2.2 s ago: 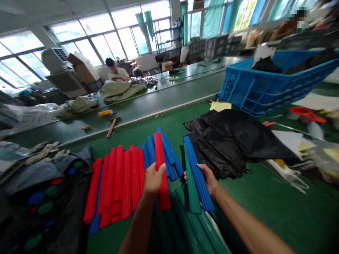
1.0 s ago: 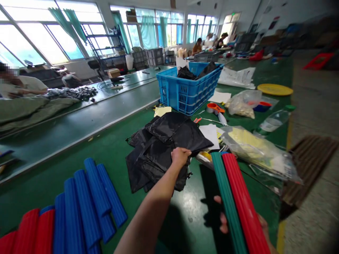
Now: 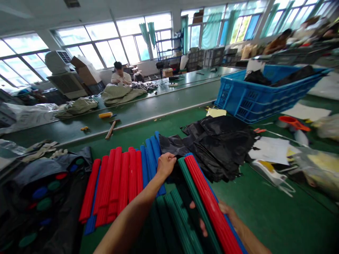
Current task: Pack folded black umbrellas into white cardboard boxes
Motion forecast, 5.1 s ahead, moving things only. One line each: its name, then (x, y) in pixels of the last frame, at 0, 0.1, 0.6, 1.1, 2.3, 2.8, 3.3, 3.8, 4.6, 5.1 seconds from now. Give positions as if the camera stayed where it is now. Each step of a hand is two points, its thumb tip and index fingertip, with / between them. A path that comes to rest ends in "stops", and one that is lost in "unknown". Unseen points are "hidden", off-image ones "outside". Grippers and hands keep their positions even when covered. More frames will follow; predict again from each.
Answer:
bundle of red, green and blue ribbed sticks: (208, 206) (207, 208) (208, 212) (214, 218) (216, 203) (208, 174) (194, 153) (182, 132) (107, 122) (58, 172)
black fabric pouch: (174, 146) (174, 145) (176, 144) (174, 150) (188, 155) (185, 152) (186, 162) (187, 152) (114, 141) outside
left hand: (175, 159)/(176, 159) (175, 156)/(176, 156) (181, 153)/(181, 155) (193, 167)/(192, 169) (207, 178)/(206, 183) (185, 152)/(185, 153) (171, 143)/(171, 141) (171, 128)/(165, 132) (78, 114)/(78, 119) outside
right hand: (217, 206)/(196, 202) (215, 208)/(197, 203) (216, 215)/(201, 205) (208, 200)/(198, 196) (203, 180)/(198, 179) (218, 167)/(212, 165) unknown

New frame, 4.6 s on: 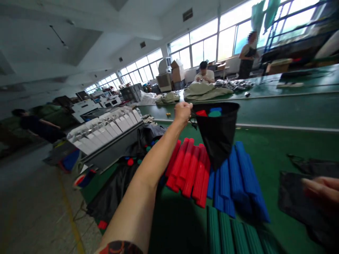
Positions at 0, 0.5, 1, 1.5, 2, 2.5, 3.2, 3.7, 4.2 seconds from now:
bundle of red, green and blue ribbed sticks: (211, 115) (169, 137) (139, 153) hidden hidden hidden hidden hidden hidden
black fabric pouch: (217, 134) (130, 188) (140, 170) (149, 162) hidden hidden hidden hidden hidden
bundle of red, green and blue ribbed sticks: hidden hidden outside outside (296, 211) (307, 212) outside outside outside
black fabric pouch: hidden hidden outside outside outside outside outside (291, 156) (282, 152)
left hand: (192, 103)/(192, 107) (132, 141)/(132, 145) (155, 155)/(152, 149) (290, 237)/(273, 208) (280, 216)/(259, 192) (319, 231)/(302, 218) outside (266, 144)/(260, 146) (303, 121)/(292, 125)

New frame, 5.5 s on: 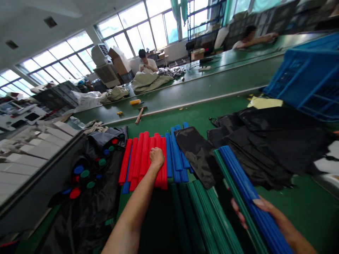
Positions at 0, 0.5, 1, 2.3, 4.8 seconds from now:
bundle of red, green and blue ribbed sticks: (249, 201) (251, 205) (313, 237) (263, 238) (226, 116)
black fabric pouch: (197, 154) (197, 154) (197, 154) (200, 140) (211, 146)
left hand: (161, 154)/(157, 151) (229, 176)/(222, 167) (270, 191)/(262, 179) (215, 156)/(216, 160) (198, 114)/(197, 120)
right hand: (253, 200)/(234, 193) (250, 194)/(234, 193) (336, 231)/(292, 213) (257, 221)/(243, 212) (233, 133)/(244, 136)

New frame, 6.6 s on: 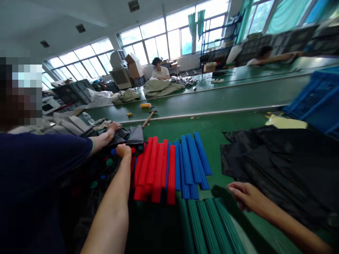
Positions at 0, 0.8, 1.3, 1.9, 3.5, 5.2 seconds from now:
black fabric pouch: (130, 138) (139, 137) stops
black fabric pouch: hidden (283, 172) (280, 173) (263, 193) (232, 171) (232, 171)
bundle of red, green and blue ribbed sticks: hidden hidden hidden hidden (236, 196) (325, 252)
left hand: (129, 135)/(124, 136) (232, 173)/(228, 166) (236, 182)/(236, 178) (253, 170)/(244, 166) (203, 175)/(200, 179) (248, 205)/(239, 190)
right hand: (227, 189)/(227, 193) (303, 179)/(319, 175) (299, 176)/(292, 179) (291, 152)/(294, 149) (238, 198)/(230, 196) outside/(291, 225)

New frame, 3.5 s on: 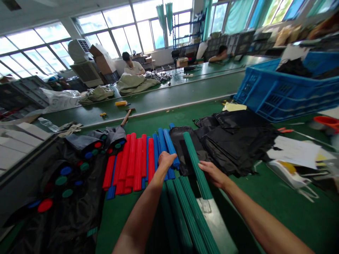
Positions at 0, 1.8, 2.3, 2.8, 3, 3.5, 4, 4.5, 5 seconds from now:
black fabric pouch: (184, 148) (184, 148) (194, 146) (193, 145) (192, 145) (190, 145) (189, 143) (188, 144) (191, 145)
bundle of red, green and blue ribbed sticks: (197, 166) (244, 184) (263, 221) (234, 218) (230, 219) (225, 217) (220, 214) (216, 215) (238, 226)
left hand: (176, 157)/(173, 161) (207, 170)/(202, 162) (194, 165)/(193, 167) (193, 159)/(194, 160) (192, 161)/(194, 161) (197, 165)/(197, 165) (199, 157)/(200, 157) (200, 156)/(201, 156) (192, 168)/(194, 169)
right hand: (198, 167)/(194, 167) (262, 181)/(230, 175) (267, 218)/(254, 207) (245, 224)/(222, 197) (239, 225)/(218, 197) (234, 224)/(213, 197) (228, 226)/(206, 197) (227, 231)/(205, 200) (244, 212)/(218, 223)

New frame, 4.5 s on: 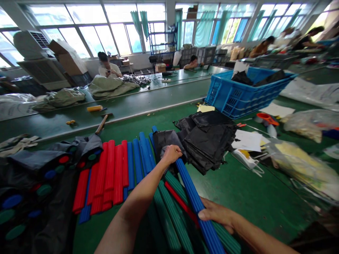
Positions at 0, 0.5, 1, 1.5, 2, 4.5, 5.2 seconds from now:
black fabric pouch: (167, 145) (170, 144) (167, 147) (167, 148) (185, 144) (189, 164) (176, 159)
bundle of red, green and blue ribbed sticks: (195, 206) (212, 211) (212, 206) (206, 213) (223, 210) (193, 141) (175, 139)
left hand: (180, 154)/(181, 154) (173, 167)/(175, 167) (180, 169)/(182, 170) (189, 164)/(191, 165) (179, 169)/(184, 167) (177, 150)/(173, 153) (162, 136)/(157, 138)
right hand: (203, 218)/(186, 195) (216, 196)/(198, 212) (209, 186)/(196, 200) (202, 198)/(193, 189) (219, 188)/(200, 193) (200, 149)/(206, 153) (197, 142)/(207, 144)

